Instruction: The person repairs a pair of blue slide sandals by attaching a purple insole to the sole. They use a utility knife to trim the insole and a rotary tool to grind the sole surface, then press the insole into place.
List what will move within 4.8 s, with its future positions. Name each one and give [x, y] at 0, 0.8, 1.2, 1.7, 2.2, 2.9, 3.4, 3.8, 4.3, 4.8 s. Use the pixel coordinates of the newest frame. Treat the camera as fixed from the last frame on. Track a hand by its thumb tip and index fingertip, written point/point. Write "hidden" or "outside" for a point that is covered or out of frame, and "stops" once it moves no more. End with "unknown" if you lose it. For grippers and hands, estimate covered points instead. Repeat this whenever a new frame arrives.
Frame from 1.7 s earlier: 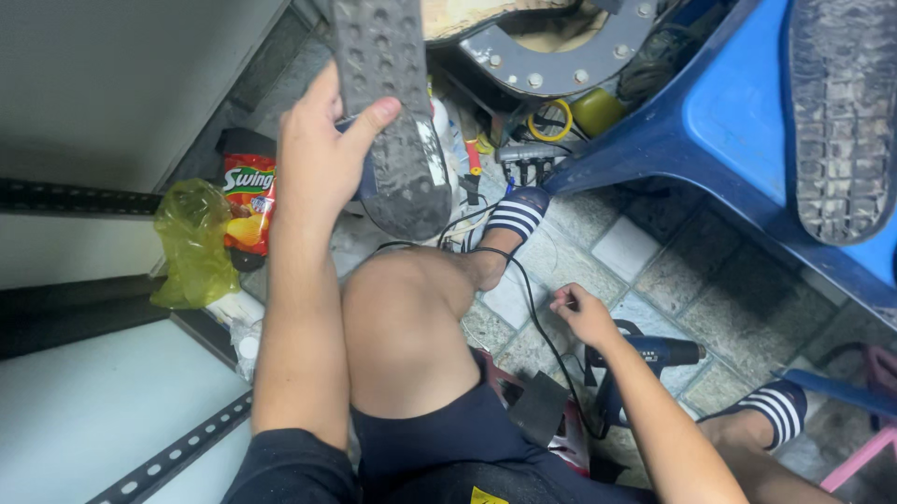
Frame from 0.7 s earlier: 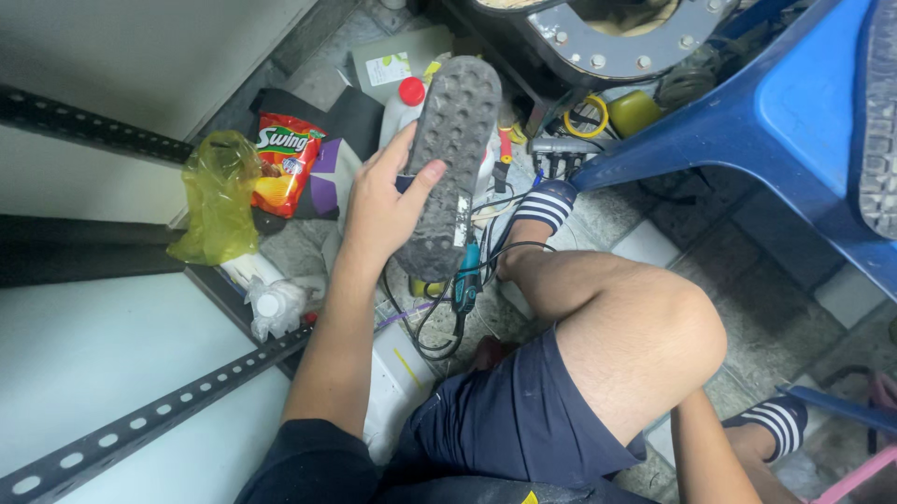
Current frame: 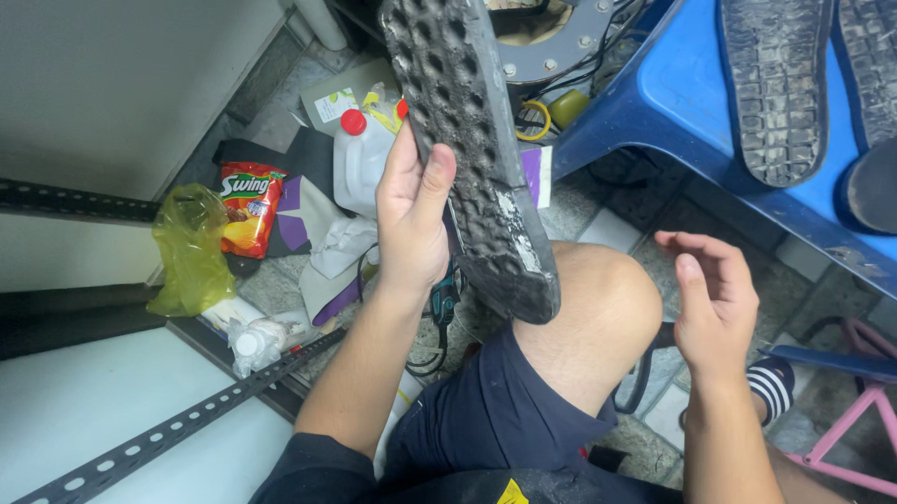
slide sandal with purple-lined loose strap: [469, 154] [555, 227] [595, 237] [641, 256] [647, 265] [649, 263] [647, 259] [654, 256] [675, 242] [690, 226]
left hand: [442, 148]/[440, 101] [551, 202]/[547, 148] [606, 233]/[584, 169] [647, 252]/[633, 164] [651, 272]/[647, 178] [658, 287]/[662, 169] [639, 337]/[627, 161] [647, 341]/[652, 215] [653, 330]/[675, 204] [699, 316]/[671, 212]
right hand: [676, 257]/[677, 236] [673, 287]/[668, 265] [681, 305]/[678, 285] [660, 332]/[676, 320] [643, 326]/[659, 313] [642, 317]/[658, 302] [644, 309]/[686, 292] [656, 298]/[678, 292] [655, 295]/[683, 293] [708, 313]/[823, 304]

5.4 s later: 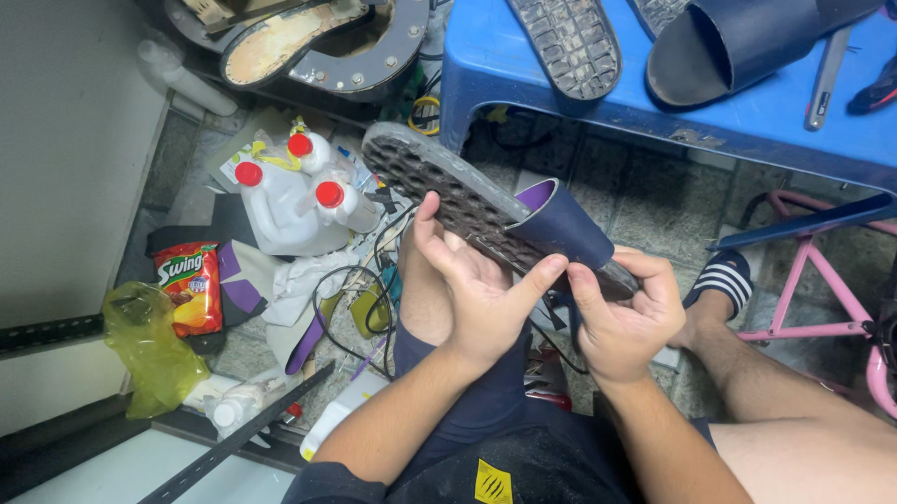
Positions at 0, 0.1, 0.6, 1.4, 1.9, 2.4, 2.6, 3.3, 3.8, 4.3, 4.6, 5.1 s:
slide sandal with purple-lined loose strap: [505, 217] [516, 222] [569, 229] [595, 272] [610, 267] [608, 308] [608, 309] [625, 338] [561, 354] [529, 299] [558, 246] [548, 262]
left hand: [558, 260]/[437, 188] [552, 255]/[420, 195] [524, 238]/[512, 232] [541, 272]/[513, 251] [562, 292]/[575, 235] [583, 300]/[592, 261] [592, 289]/[591, 266] [558, 265]/[558, 258] [538, 226]/[550, 229] [560, 219]/[537, 176] [593, 223]/[574, 194] [611, 235]/[574, 181]
right hand: [574, 266]/[608, 256] [578, 264]/[616, 256] [570, 297]/[599, 318] [568, 327]/[568, 347] [581, 288]/[672, 300] [651, 294]/[681, 268] [654, 290]/[673, 272] [708, 302]/[725, 291] [656, 335]/[642, 321] [815, 171]/[813, 155] [858, 53]/[884, 37] outside

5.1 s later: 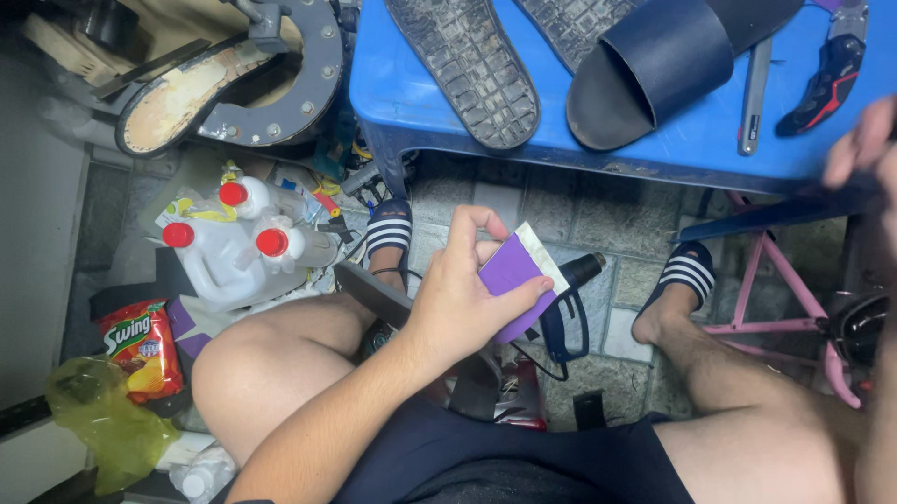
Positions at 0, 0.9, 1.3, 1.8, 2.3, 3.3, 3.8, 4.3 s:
slide sandal with purple-lined loose strap: [484, 319] [505, 338] [514, 339] [517, 337] [516, 338] [351, 192] [358, 165] [322, 163]
slim gray utility knife: [754, 98] [754, 98] [754, 98] [754, 98] [754, 98] [754, 98] [754, 74] [648, 78]
black thread snips: hidden [580, 373] [584, 373] [583, 365] [583, 365] outside hidden hidden
left hand: [546, 283]/[500, 229] [562, 335]/[558, 280] [563, 338]/[565, 287] [565, 340]/[570, 289] [567, 345]/[574, 294] [404, 132]/[380, 96] [404, 115]/[391, 89] [404, 126]/[385, 92]
right hand: [848, 215]/[863, 157] [590, 357]/[562, 320] [589, 364]/[568, 323] [588, 365]/[572, 323] [588, 369]/[575, 328] [886, 114]/outside [756, 109]/[776, 88] [728, 68]/[743, 27]

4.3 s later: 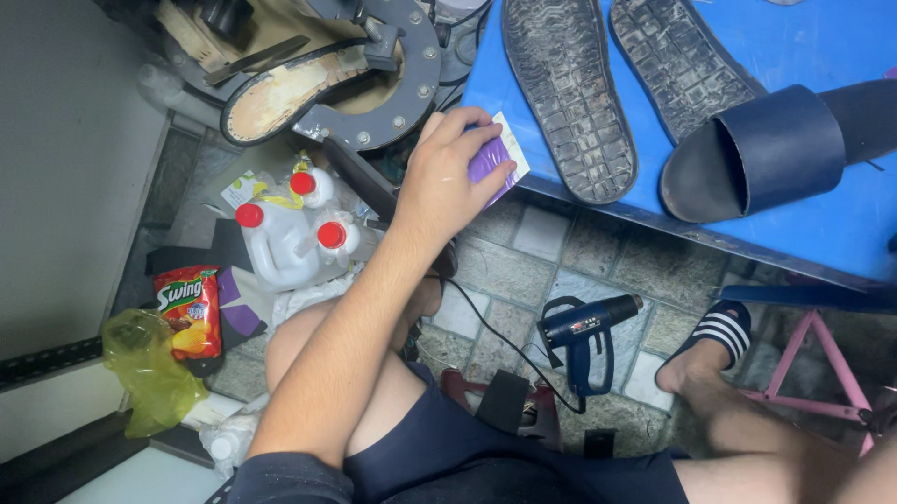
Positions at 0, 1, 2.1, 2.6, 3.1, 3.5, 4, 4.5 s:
slide sandal with purple-lined loose strap: [421, 189] [388, 213] [390, 220] stops
slim gray utility knife: [766, 168] [497, 143] [496, 152] [507, 165] [516, 170] [521, 180] [523, 188] [527, 200]
right hand: [858, 179]/[882, 142] [511, 163]/[505, 133] [499, 169]/[501, 145] [507, 178]/[509, 150] [518, 187]/[519, 158] [521, 196]/[520, 166] [523, 204]/[525, 176] [526, 217]/[530, 188]

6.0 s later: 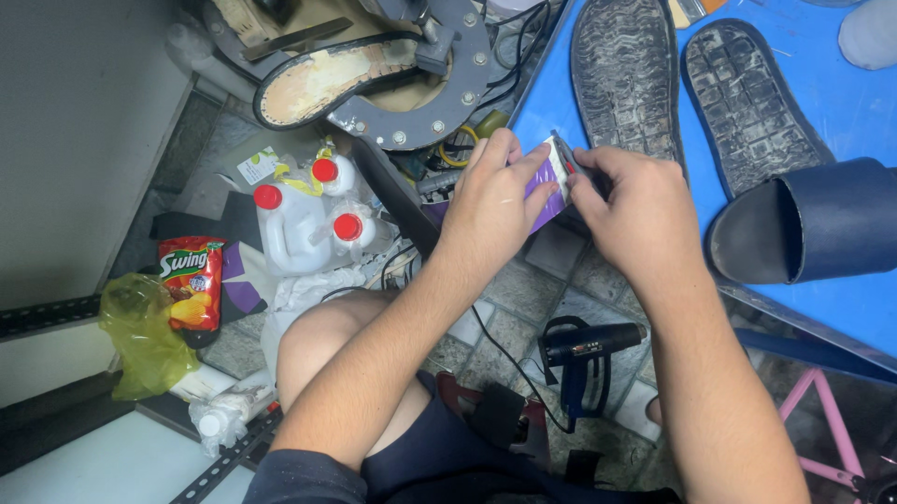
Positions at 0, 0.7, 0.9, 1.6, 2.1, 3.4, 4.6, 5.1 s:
slide sandal with purple-lined loose strap: [432, 221] [429, 219] [428, 219] [427, 224] [425, 218] [426, 218] [425, 214] [569, 295]
slim gray utility knife: [570, 161] [569, 169] [567, 169] [581, 207] [598, 242] [566, 165] [601, 259] [725, 343]
left hand: [554, 194]/[547, 148] [554, 192]/[546, 147] [555, 192]/[546, 147] [553, 191]/[543, 147] [554, 191]/[545, 147] [553, 193]/[545, 144] [549, 183]/[542, 138] [634, 320]/[622, 263]
right hand: [575, 182]/[581, 156] [571, 186]/[578, 161] [570, 186]/[576, 163] [575, 217]/[578, 196] [586, 252]/[594, 227] [569, 184]/[574, 160] [599, 273]/[604, 250] [653, 342]/[652, 314]

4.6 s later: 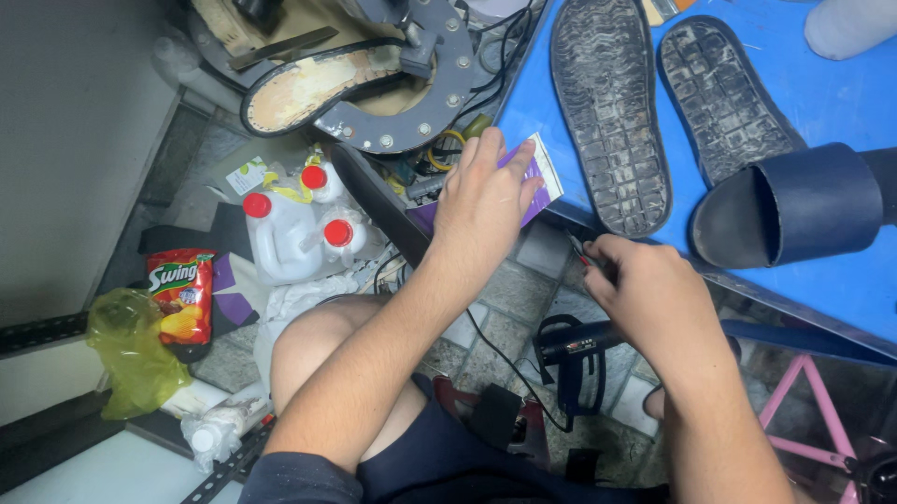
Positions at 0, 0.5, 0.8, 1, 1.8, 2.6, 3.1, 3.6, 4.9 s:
slide sandal with purple-lined loose strap: [418, 221] [562, 295] [597, 361] [615, 379] [618, 403] [610, 351] [609, 346] [601, 348] [611, 368]
slim gray utility knife: [591, 258] [738, 344] [779, 429] [790, 454] [761, 484] outside outside stops
black thread snips: hidden hidden outside outside outside outside outside hidden [727, 476]
left hand: [538, 186]/[529, 142] [626, 317]/[612, 261] [665, 387]/[669, 326] [678, 403]/[689, 353] [661, 422]/[672, 383] [656, 374]/[642, 336] [660, 356]/[652, 290] [657, 362]/[643, 294] [657, 393]/[649, 323]
right hand: [591, 273]/[595, 250] [647, 339]/[645, 311] [674, 382]/[670, 380] [684, 391]/[675, 395] [681, 427]/[673, 421] outside outside unknown

